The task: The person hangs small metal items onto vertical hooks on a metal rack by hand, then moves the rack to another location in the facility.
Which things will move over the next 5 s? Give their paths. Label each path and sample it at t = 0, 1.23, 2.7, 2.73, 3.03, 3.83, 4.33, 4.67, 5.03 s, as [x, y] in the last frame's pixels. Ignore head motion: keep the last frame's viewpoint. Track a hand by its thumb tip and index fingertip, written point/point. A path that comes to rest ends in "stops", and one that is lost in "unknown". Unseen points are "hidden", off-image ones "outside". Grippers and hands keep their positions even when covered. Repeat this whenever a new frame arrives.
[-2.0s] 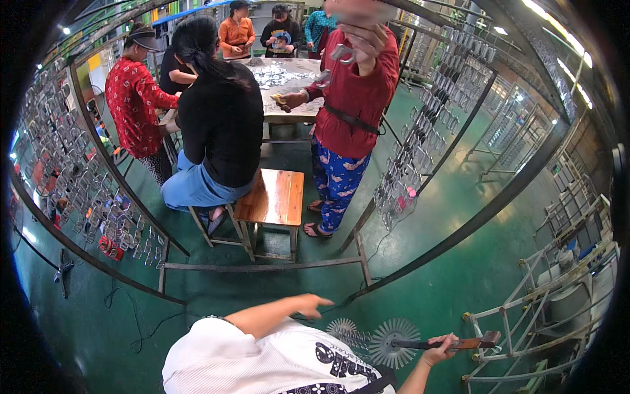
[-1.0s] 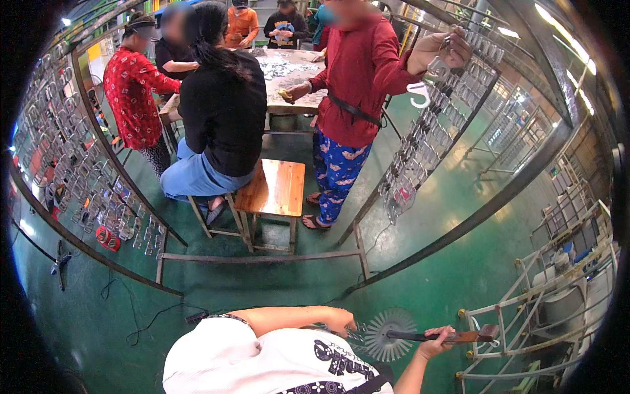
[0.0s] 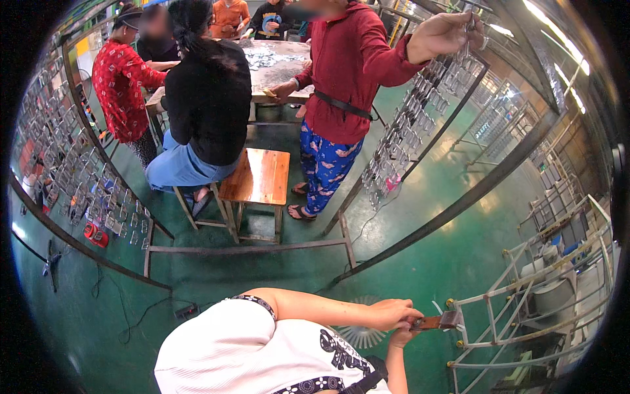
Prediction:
metal rack pole with spoked discs: [362, 329] [368, 321] [366, 319] [366, 319] [367, 320] [369, 318] stops
left hand: [406, 328]/[421, 317] [403, 319]/[423, 304] [402, 319]/[424, 301] [402, 319]/[425, 301] [402, 318]/[425, 300] [403, 318]/[425, 299] [403, 317]/[425, 300] [402, 317]/[424, 300] [403, 312]/[423, 298]
right hand: [408, 320]/[412, 313] [413, 305]/[412, 305] [413, 304]/[411, 304] [413, 304]/[411, 304] [414, 303]/[413, 304] [414, 304]/[415, 299] [415, 301]/[414, 302] [412, 303]/[414, 300] [415, 299]/[412, 301]

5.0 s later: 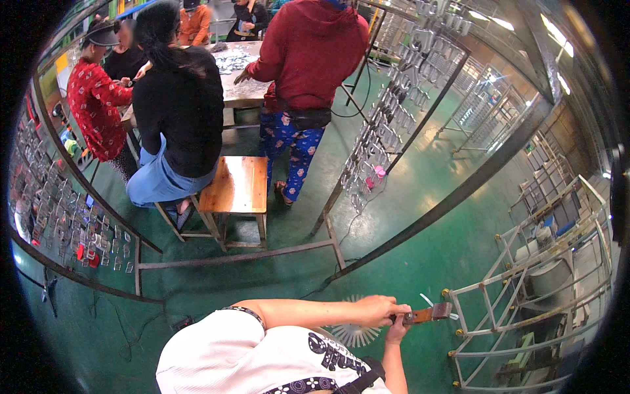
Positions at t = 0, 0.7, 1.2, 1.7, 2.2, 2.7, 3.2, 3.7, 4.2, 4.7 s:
metal rack pole with spoked discs: [354, 328] [367, 319] [371, 321] [405, 311] [447, 301] [451, 303] [448, 310] [448, 307] [454, 306] [459, 305]
string of metal loop parts: hidden [403, 132] [403, 127] [361, 192] [344, 297] [351, 319] hidden hidden hidden hidden
string of small metal parts: hidden hidden hidden hidden hidden hidden hidden [400, 129] [405, 126] [399, 200]
left hand: [388, 325]/[408, 310] outside outside [411, 156]/[406, 154] [377, 290]/[378, 288] [379, 313]/[380, 312] [407, 231]/[409, 229] [470, 22]/[458, 18] [476, 22]/[470, 25] [464, 132]/[464, 130]
right hand: [400, 309]/[398, 311] [406, 306]/[402, 309] [411, 304]/[407, 308] [447, 290]/[444, 294] [498, 268]/[492, 275] [504, 267]/[495, 275] [507, 271]/[502, 277] [505, 271]/[499, 278] [509, 268]/[504, 275] [514, 267]/[513, 274]

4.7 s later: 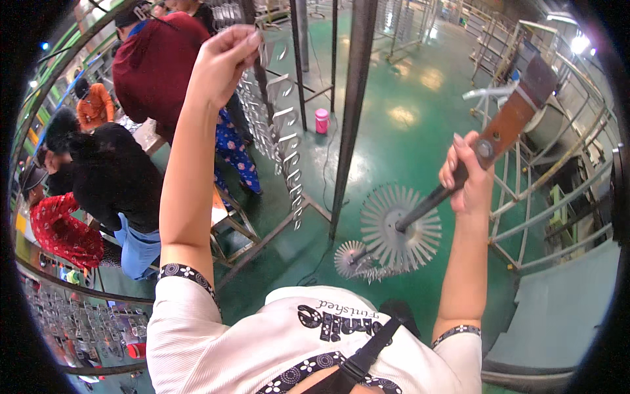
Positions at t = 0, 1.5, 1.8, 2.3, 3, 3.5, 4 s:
metal rack pole with spoked discs: [401, 227] [420, 243] [396, 218] [393, 164] [403, 160] [401, 152] [396, 143]
string of flat metal brackets: hidden hidden hidden [224, 70] [292, 111] [347, 192] [363, 205]
left hand: [255, 38]/[261, 35] [342, 211]/[343, 206] [186, 0]/outside outside [267, 42]/[270, 43] [346, 182]/[347, 182] [364, 197]/[366, 196]
right hand: [457, 139]/[466, 149] [494, 141]/[498, 156] [478, 113]/[485, 132] [467, 82]/[474, 98] [458, 92]/[465, 104] [456, 88]/[459, 100] [446, 81]/[454, 97]

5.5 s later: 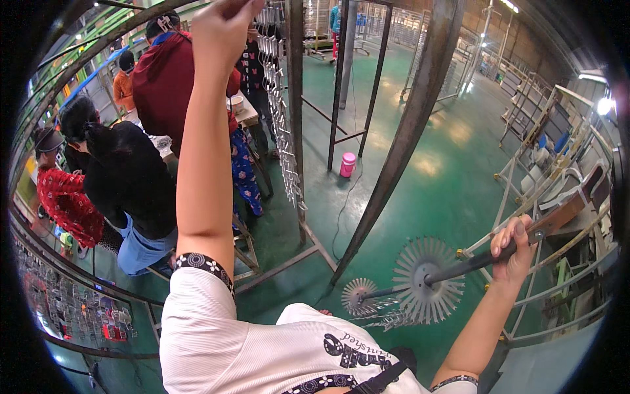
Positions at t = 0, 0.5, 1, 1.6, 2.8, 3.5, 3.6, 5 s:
metal rack pole with spoked discs: [428, 281] [430, 273] [444, 268] [444, 263] [444, 259] [438, 257] [434, 258] [420, 260]
string of silver metal hooks: [280, 123] [283, 118] [307, 139] [346, 245] [373, 299] [372, 293] [371, 291] hidden
left hand: [256, 4]/outside outside [284, 3]/outside [357, 213]/[355, 212] [390, 286]/[389, 285] [386, 280]/[386, 279] [379, 276]/[381, 273] outside
right hand: [521, 222]/[518, 235] [521, 216]/[517, 232] [513, 208]/[515, 227] [522, 202]/[518, 227] [513, 201]/[510, 223] [509, 199]/[504, 220] [505, 200]/[500, 220] [519, 182]/[516, 197]

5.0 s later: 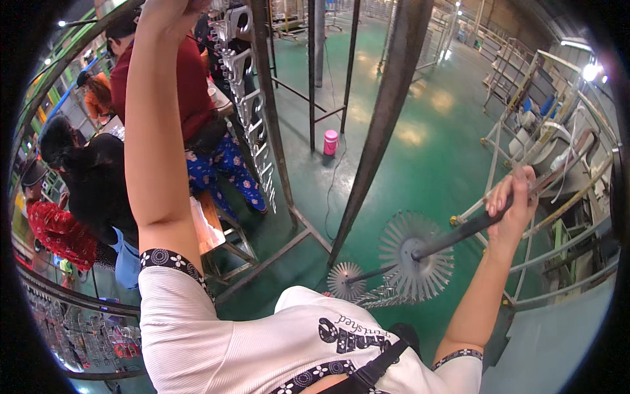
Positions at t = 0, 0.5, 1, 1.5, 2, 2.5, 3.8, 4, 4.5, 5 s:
metal rack pole with spoked discs: [416, 256] [428, 250] [421, 245] [450, 241] [447, 238] [443, 235] [448, 243] stops
string of silver metal hooks: [252, 118] [325, 217] [357, 269] [384, 280] [380, 276] [389, 281] [398, 286] [389, 284] stops
left hand: outside [316, 169]/[314, 173] [356, 260]/[356, 259] [389, 276]/[389, 275] [384, 268]/[385, 265] [388, 278]/[390, 268] [394, 289]/[393, 280] [384, 269]/[385, 256] [384, 271]/[386, 263] [389, 274]/[390, 267]
right hand: [522, 166]/[518, 181] [515, 169]/[513, 168] [512, 172]/[507, 168] [527, 169]/[520, 161] [513, 162]/[512, 164] [511, 159]/[511, 164] [514, 166]/[514, 172] [517, 168]/[514, 172] unknown

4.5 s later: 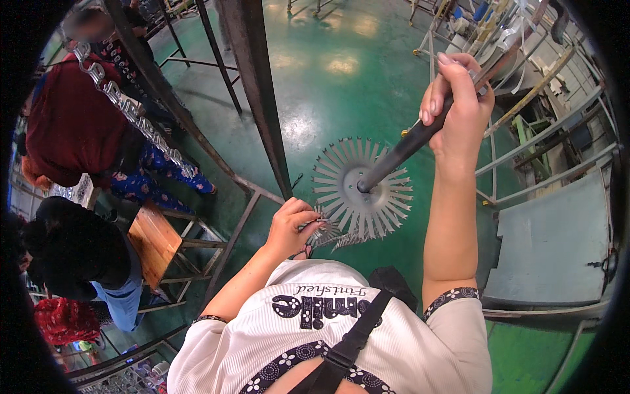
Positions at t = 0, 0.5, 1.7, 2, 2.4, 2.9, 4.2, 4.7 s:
metal rack pole with spoked discs: [364, 188] [364, 188] [333, 224] [341, 215] [338, 208] [338, 221] [330, 193] [315, 194]
string of silver metal hooks: hidden hidden [82, 116] [83, 118] [88, 133] [95, 159] [316, 239] [315, 244]

